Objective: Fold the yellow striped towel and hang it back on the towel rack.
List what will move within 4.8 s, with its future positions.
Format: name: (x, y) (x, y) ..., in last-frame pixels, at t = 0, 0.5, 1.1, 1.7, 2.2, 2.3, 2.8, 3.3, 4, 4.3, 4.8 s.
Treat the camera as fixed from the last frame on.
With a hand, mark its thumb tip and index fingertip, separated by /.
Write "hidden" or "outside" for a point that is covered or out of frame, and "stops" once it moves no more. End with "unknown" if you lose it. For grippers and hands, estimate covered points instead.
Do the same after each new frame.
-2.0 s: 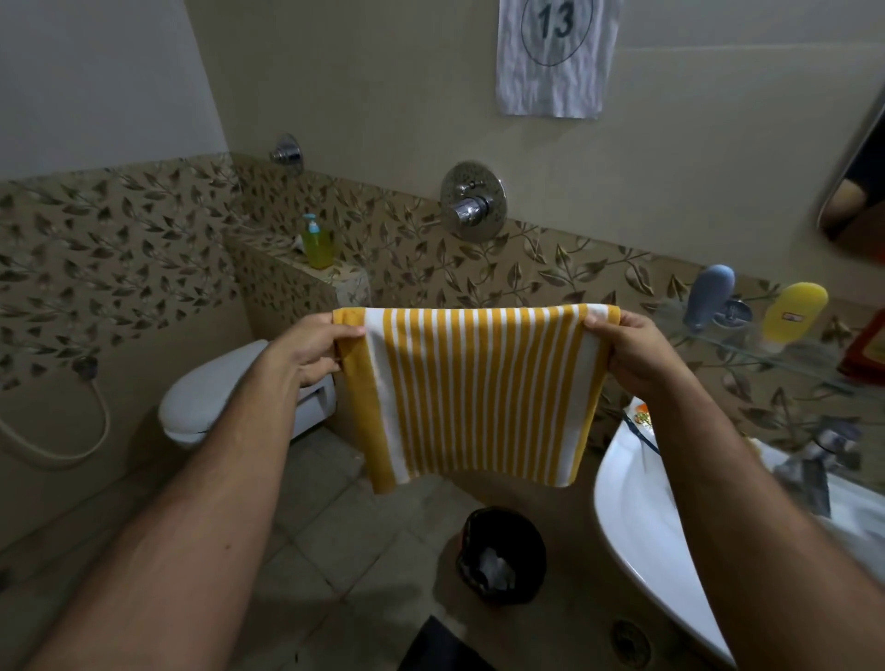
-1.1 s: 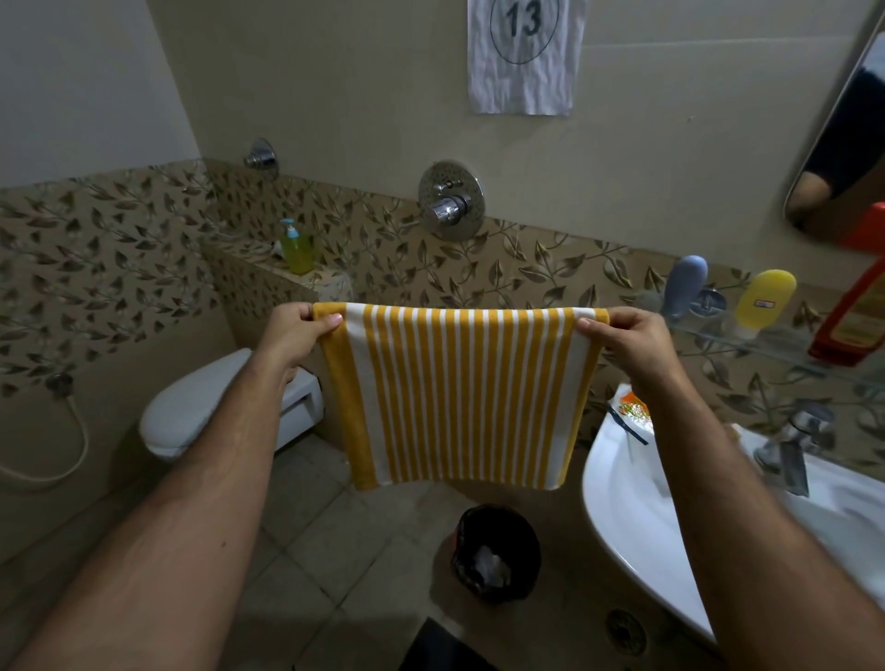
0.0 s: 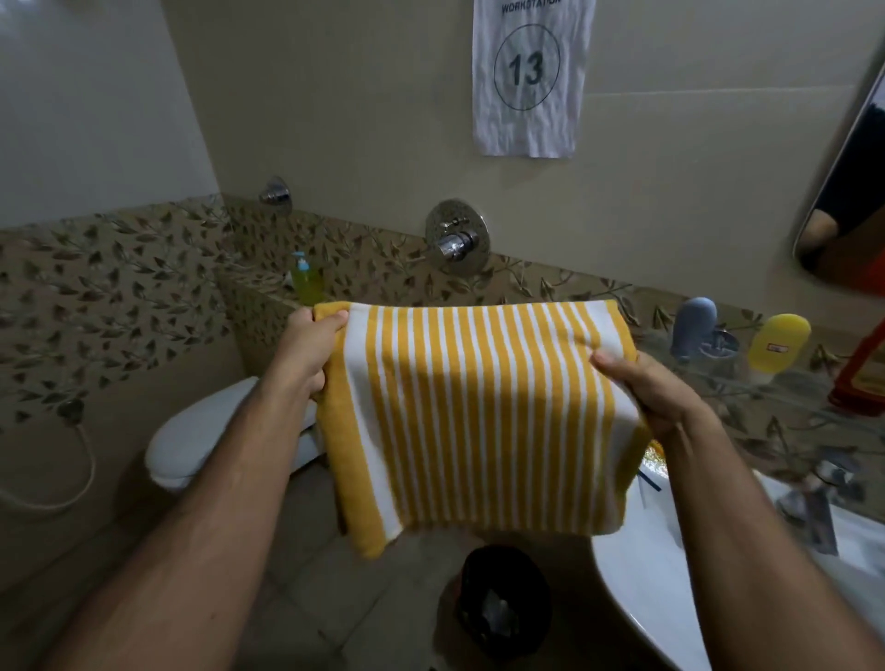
yellow striped towel: (481, 418) (472, 422) (488, 457) (472, 439) (476, 431) (475, 427) (482, 402) (479, 390) (504, 448) (495, 457) (526, 485)
left hand: (343, 307)/(336, 308) (270, 338)/(351, 352) (381, 417)/(383, 419) (364, 386)/(366, 390) (373, 402)/(333, 371) (369, 393)/(332, 358) (371, 365)/(334, 327) (363, 361)/(356, 352) (490, 406)/(471, 352) (498, 390)/(493, 373) (548, 432)/(506, 377)
right hand: (584, 364)/(570, 357) (552, 314)/(538, 324) (559, 367)/(560, 380) (582, 381)/(577, 385) (584, 395)/(583, 384) (585, 383)/(586, 377) (598, 344)/(594, 343) (601, 340)/(612, 329) (476, 363)/(494, 334) (524, 413)/(523, 354) (508, 373)/(520, 360)

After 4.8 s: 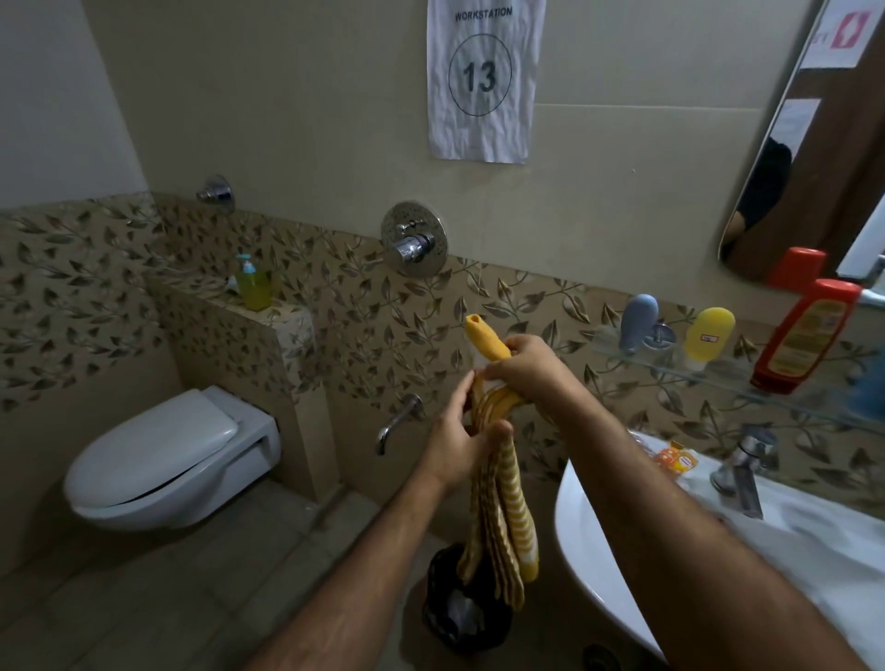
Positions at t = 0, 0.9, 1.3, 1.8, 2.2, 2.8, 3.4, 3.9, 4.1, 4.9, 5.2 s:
yellow striped towel: (501, 477) (464, 481) (484, 476) (512, 428) (621, 381) outside outside outside outside hidden hidden
left hand: (522, 423)/(476, 374) (429, 364)/(424, 385) (461, 352)/(473, 372) (511, 311)/(518, 341) (604, 254)/(640, 286) outside outside outside outside unknown
right hand: (478, 369)/(488, 356) (510, 367)/(499, 355) (477, 353)/(486, 343) (562, 276)/(515, 292) (664, 314)/(683, 284) outside outside outside unknown

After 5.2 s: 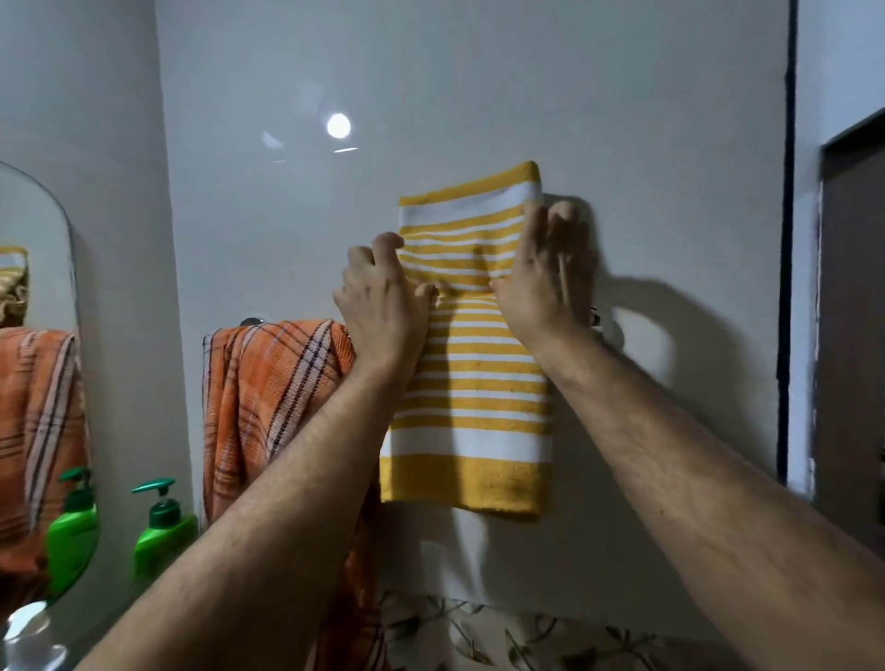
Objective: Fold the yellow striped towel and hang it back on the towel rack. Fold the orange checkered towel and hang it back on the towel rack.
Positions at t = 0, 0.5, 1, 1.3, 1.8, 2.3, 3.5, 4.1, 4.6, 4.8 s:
yellow striped towel: (467, 346) (471, 373) (461, 399) (468, 395) (471, 396) (502, 399) (505, 409) stops
orange checkered towel: (270, 408) (270, 408) (270, 408) (270, 408) (270, 408) (270, 408) (311, 521) (297, 586) outside outside
left hand: (426, 285)/(396, 245) (444, 294)/(433, 320) (461, 303)/(438, 345) (442, 308)/(408, 332) (438, 365)/(421, 361) (474, 401)/(455, 395) (293, 406)/(289, 412) (244, 496)/(265, 492) outside outside
right hand: (498, 286)/(531, 213) (454, 291)/(484, 310) (465, 365)/(473, 360) (478, 375)/(488, 326) (478, 393)/(535, 360) (514, 417)/(554, 374) (311, 392)/(341, 357) (283, 411)/(284, 430) (237, 607)/(229, 617) outside

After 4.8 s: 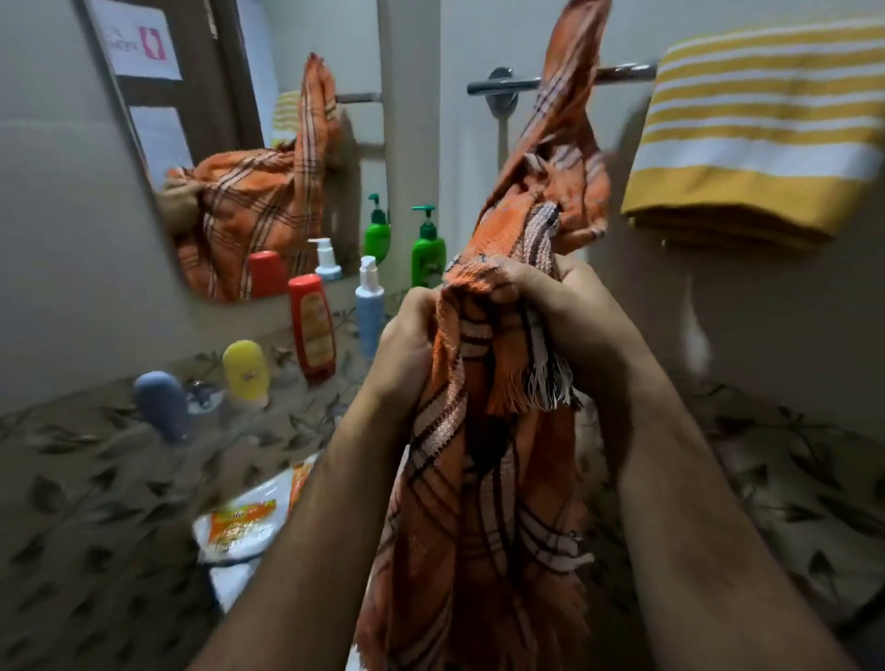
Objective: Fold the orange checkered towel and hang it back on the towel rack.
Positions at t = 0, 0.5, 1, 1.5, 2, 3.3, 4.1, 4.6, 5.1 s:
orange checkered towel: (484, 415) outside outside outside outside outside outside outside outside
left hand: (456, 313)/(453, 320) (502, 565)/(460, 489) outside outside outside outside outside outside outside
right hand: (492, 261)/(478, 278) (451, 457)/(444, 489) outside outside outside outside outside outside outside

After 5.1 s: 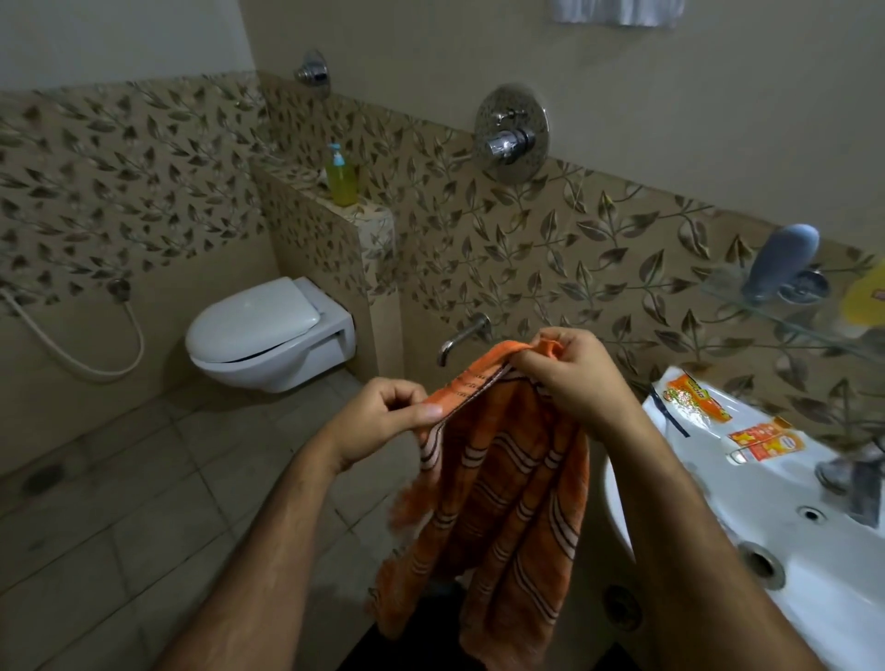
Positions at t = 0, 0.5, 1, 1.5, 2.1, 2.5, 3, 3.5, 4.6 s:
orange checkered towel: (498, 491) (509, 471) (467, 460) (465, 487) (459, 526) (445, 522) (413, 490) (367, 456) (361, 537)
left hand: (453, 416)/(421, 431) (412, 412)/(418, 422) (392, 367)/(388, 388) (416, 366)/(408, 342) (441, 372)/(444, 380) (453, 370)/(456, 380) (404, 356)/(406, 365) (321, 330)/(318, 344) (364, 435)/(369, 401)
right hand: (513, 352)/(534, 372) (545, 330)/(558, 350) (533, 332)/(532, 342) (494, 348)/(493, 352) (475, 406)/(492, 414) (486, 410)/(493, 409) (477, 386)/(474, 390) (434, 372)/(430, 379) (412, 441)/(412, 454)

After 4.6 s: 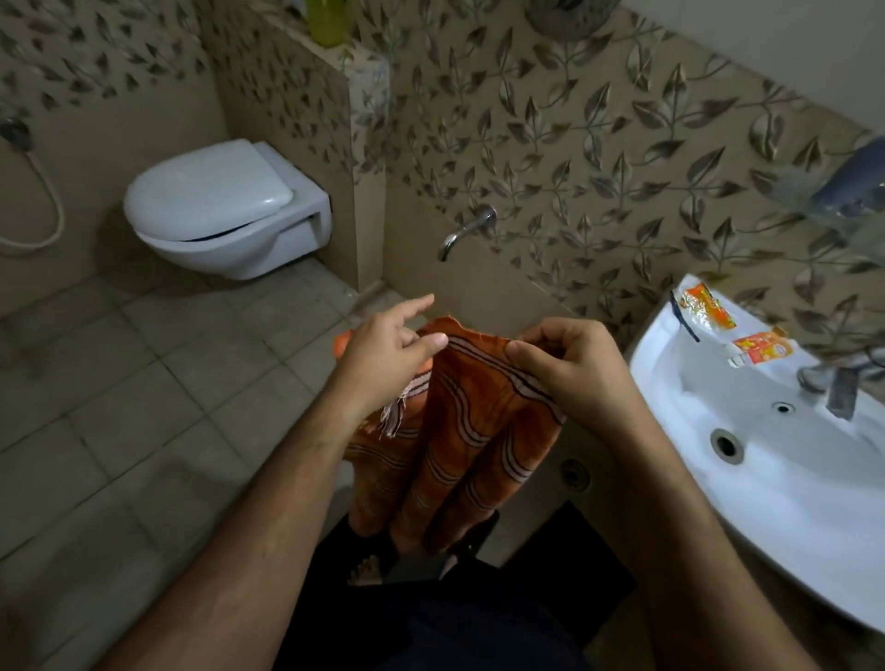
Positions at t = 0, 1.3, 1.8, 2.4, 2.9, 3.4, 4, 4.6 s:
orange checkered towel: (449, 436) (554, 403) (558, 421) (538, 395) (558, 442) (557, 445) (522, 417) (545, 427)
left hand: (441, 332)/(439, 296) (521, 295)/(521, 303) (580, 329)/(590, 315) (515, 286)/(512, 291) (560, 348)/(571, 320) (529, 337)/(527, 341) (512, 308)/(516, 316) (476, 317)/(483, 320)
right hand: (508, 341)/(509, 355) (590, 336)/(599, 352) (575, 318)/(580, 330) (590, 328)/(589, 349) (569, 338)/(570, 352) (595, 358)/(609, 368) (592, 368)/(595, 388) (602, 329)/(603, 341)

